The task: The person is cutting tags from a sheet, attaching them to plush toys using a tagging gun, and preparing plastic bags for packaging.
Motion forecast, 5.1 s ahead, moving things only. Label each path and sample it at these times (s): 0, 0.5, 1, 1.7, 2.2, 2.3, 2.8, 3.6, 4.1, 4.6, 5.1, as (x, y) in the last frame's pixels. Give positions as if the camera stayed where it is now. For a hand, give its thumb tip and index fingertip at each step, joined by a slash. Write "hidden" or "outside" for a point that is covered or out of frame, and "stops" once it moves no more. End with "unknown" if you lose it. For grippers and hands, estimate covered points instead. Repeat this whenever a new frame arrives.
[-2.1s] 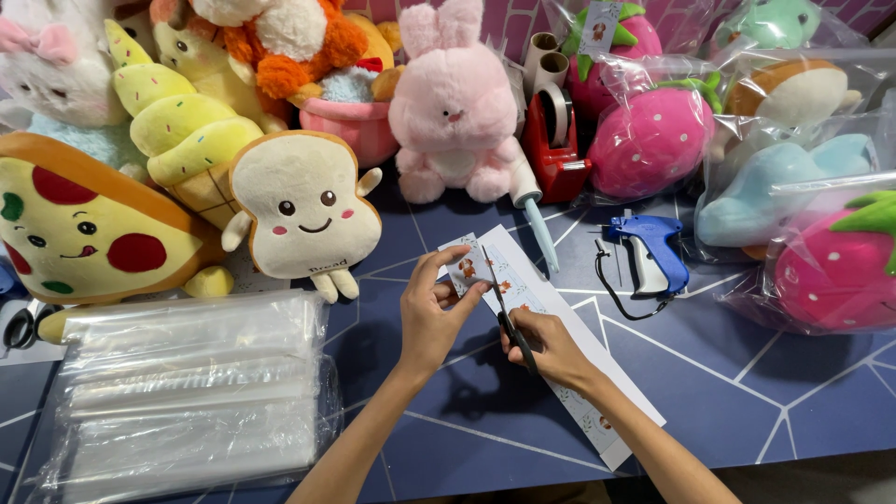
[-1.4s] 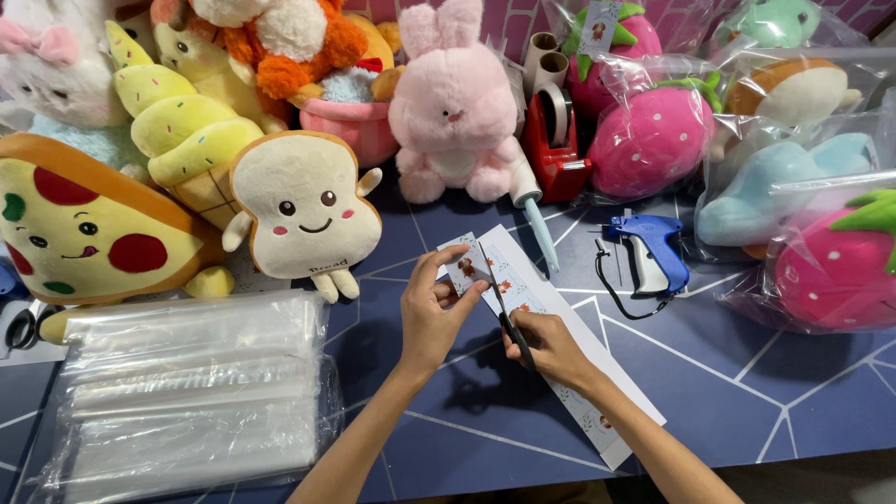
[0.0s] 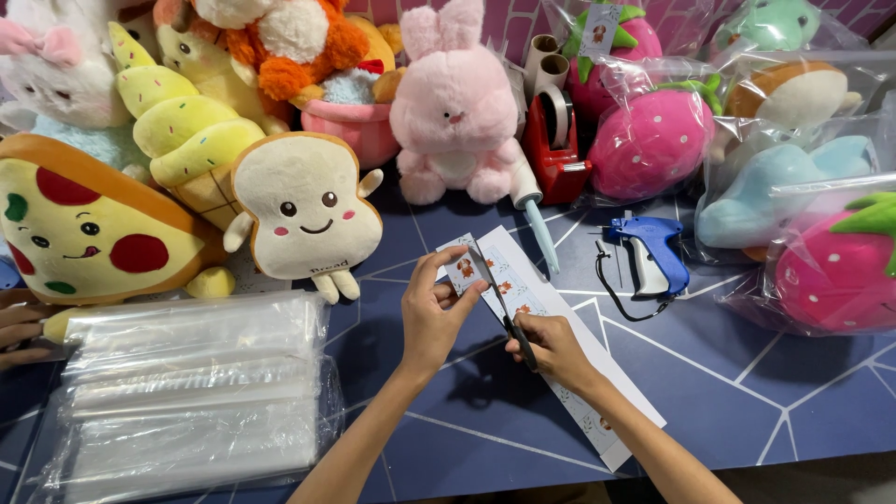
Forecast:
small tag with bear picture: (466, 266) (466, 265) (466, 265) (472, 269) (473, 270) (473, 270) (471, 269) (471, 269) (484, 279) (492, 285) (492, 285)
left hand: (482, 283)/(462, 253) (484, 284)/(462, 253) (481, 283)/(463, 250) (486, 288)/(472, 255) (487, 289)/(471, 255) (487, 287)/(471, 255) (488, 286)/(469, 253) (488, 286)/(468, 254) (499, 295)/(484, 264) (507, 301)/(495, 268) (508, 301)/(495, 267)

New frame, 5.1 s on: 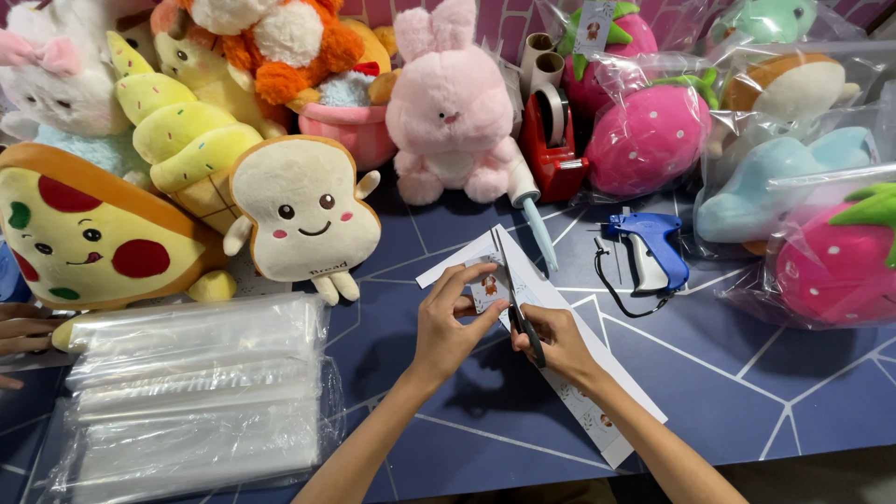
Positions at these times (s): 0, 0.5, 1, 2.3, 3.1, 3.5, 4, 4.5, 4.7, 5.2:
black-handled scissors: (515, 304) (515, 303) (515, 301) (513, 298) (592, 247) (611, 246) (596, 286) (594, 315) stops
small tag with bear picture: (489, 284) (490, 285) (494, 288) (491, 286) (453, 265) (427, 263) (430, 265) (455, 280) (465, 289) (445, 276)
left hand: (505, 300)/(491, 266) (505, 300)/(491, 266) (508, 305)/(497, 269) (507, 304)/(494, 268) (458, 270)/(456, 254) (428, 262)/(415, 238) (429, 258)/(417, 245) (461, 275)/(441, 259) (471, 286)/(453, 271) (438, 263)/(434, 259)
right hand: (504, 338)/(519, 345) (503, 336)/(519, 345) (510, 338)/(520, 346) (505, 330)/(519, 342) (569, 267)/(563, 255) (586, 258)/(591, 256) (597, 281)/(605, 268) (542, 280)/(537, 281) (497, 304)/(491, 285) (514, 271)/(513, 260)

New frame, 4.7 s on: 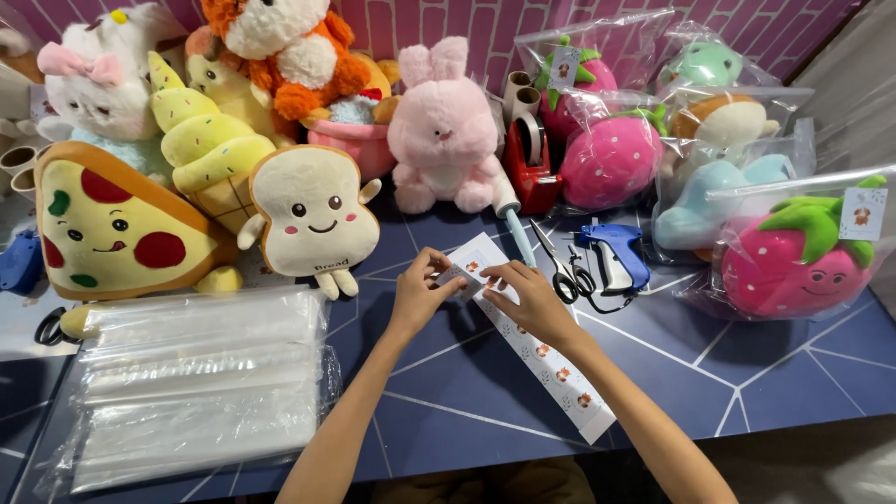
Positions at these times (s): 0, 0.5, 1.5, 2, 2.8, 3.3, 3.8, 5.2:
printed sheet of tags: (539, 343) (539, 343) (539, 343) (539, 343) (535, 323) (536, 260) (562, 209) (179, 265)
small tag with bear picture: (459, 281) (440, 273) (411, 268) (411, 267) (413, 269) (416, 261) hidden (411, 261)
left hand: (465, 280)/(448, 267) (435, 259)/(431, 257) (402, 258)/(404, 246) (401, 260)/(406, 246) (401, 259)/(405, 255) (429, 253)/(427, 245) (442, 260)/(430, 245) (52, 286)/(38, 275)
right hand: (488, 294)/(482, 278) (502, 267)/(501, 258) (474, 290)/(513, 255) (474, 290)/(500, 247) (491, 242)/(499, 224) (589, 193)/(587, 166) (668, 184)/(668, 168) (332, 264)/(326, 257)

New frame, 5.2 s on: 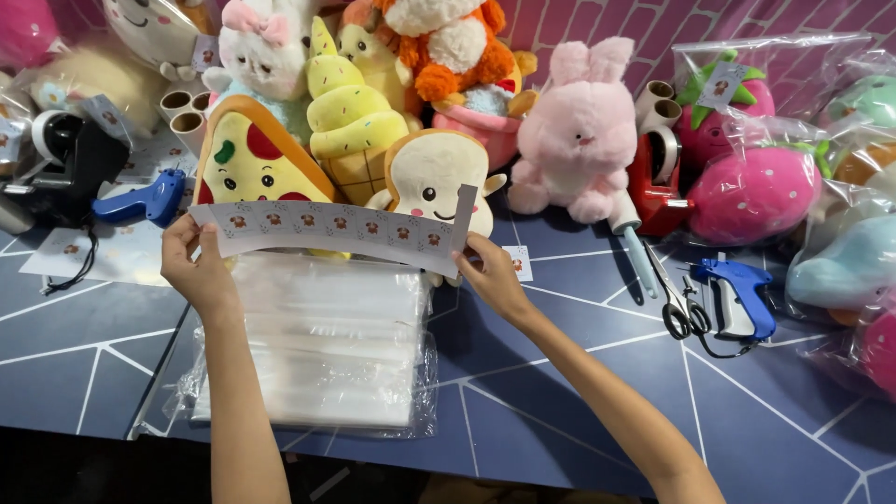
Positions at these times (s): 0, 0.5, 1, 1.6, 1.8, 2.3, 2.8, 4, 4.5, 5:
small tag with bear picture: (518, 263) (518, 263) (518, 263) (518, 263) (518, 263) (518, 263) (518, 263) (517, 263) (567, 243) (573, 205)
single clear plastic bag: hidden hidden hidden (328, 279) (335, 279) (442, 276) (562, 287) (564, 332) stops
left hand: (207, 228)/(198, 216) (224, 224)/(203, 210) (233, 231)/(203, 220) (245, 259)/(208, 259) (251, 270)/(225, 261) (359, 246)/(329, 220) (492, 275)/(494, 270) (513, 273)/(506, 246) (563, 245)/(578, 225) (570, 207)/(580, 190)
right hand: (455, 253)/(448, 245) (461, 250)/(464, 246) (464, 248)/(470, 250) (423, 291)/(428, 259) (418, 289)/(424, 274) (533, 266)/(534, 266) (655, 279)/(647, 276) (730, 269)/(717, 263) (802, 278)/(799, 277) (730, 295)/(753, 305)

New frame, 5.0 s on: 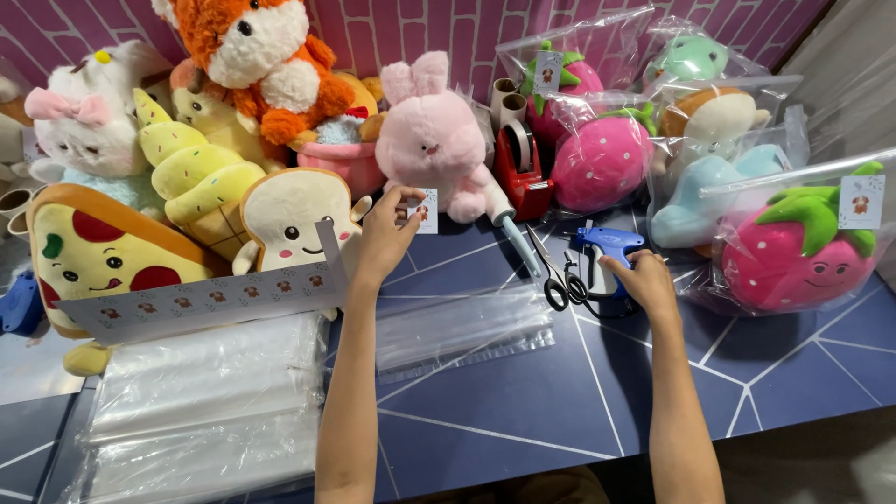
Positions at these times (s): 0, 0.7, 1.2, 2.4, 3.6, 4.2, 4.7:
small tag with bear picture: (421, 211) (427, 206) (434, 203) (429, 194) (436, 177) stops
blue tagging gun: (610, 255) (654, 228) (602, 191) (518, 212) (490, 218) stops
left hand: (419, 214)/(424, 196) (428, 204)/(426, 177) (433, 204)/(427, 179) (427, 190)/(431, 174) (433, 167)/(428, 171) stops
right hand: (601, 256)/(628, 259) (618, 236)/(634, 216) (562, 198)/(583, 180) (482, 222)/(485, 207) (459, 220)/(464, 176) (456, 219)/(453, 197) (458, 217)/(458, 176)

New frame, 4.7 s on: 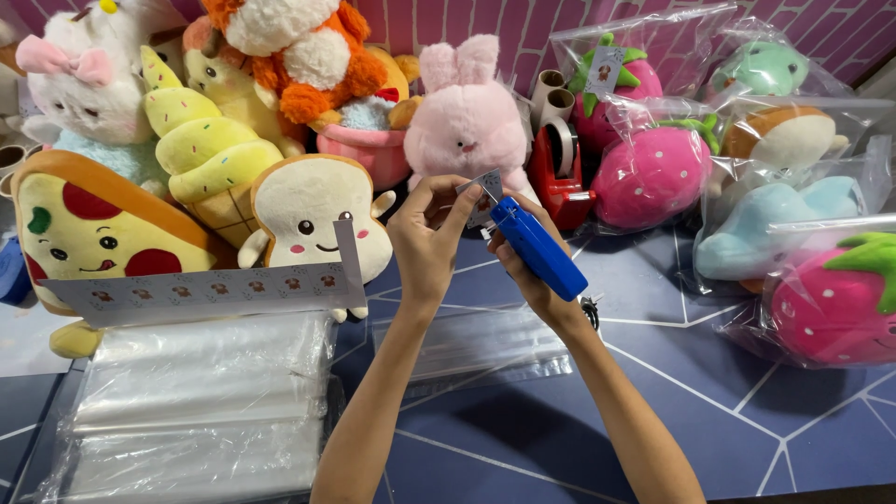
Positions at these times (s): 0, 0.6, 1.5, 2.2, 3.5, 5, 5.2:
small tag with bear picture: (486, 193) (483, 194) (481, 197) (501, 193) (637, 156) (568, 168) (560, 173)
blue tagging gun: (536, 246) (530, 250) (528, 251) (540, 241) (674, 195) (618, 197) (604, 202)
pink plush bunny: (466, 134) (466, 134) (466, 134) (466, 134) (466, 134) (483, 180) (482, 185)
left hand: (480, 184)/(474, 185) (474, 185)/(469, 186) (469, 191)/(469, 191) (494, 195)/(490, 190) (452, 136)/(438, 112) (493, 129)/(485, 113) (481, 133)/(473, 123)
right hand: (501, 246)/(504, 194) (496, 252)/(494, 226) (490, 254)/(493, 207) (497, 240)/(506, 201) (639, 179)/(623, 199) (577, 195)/(570, 211) (562, 201)/(554, 220)

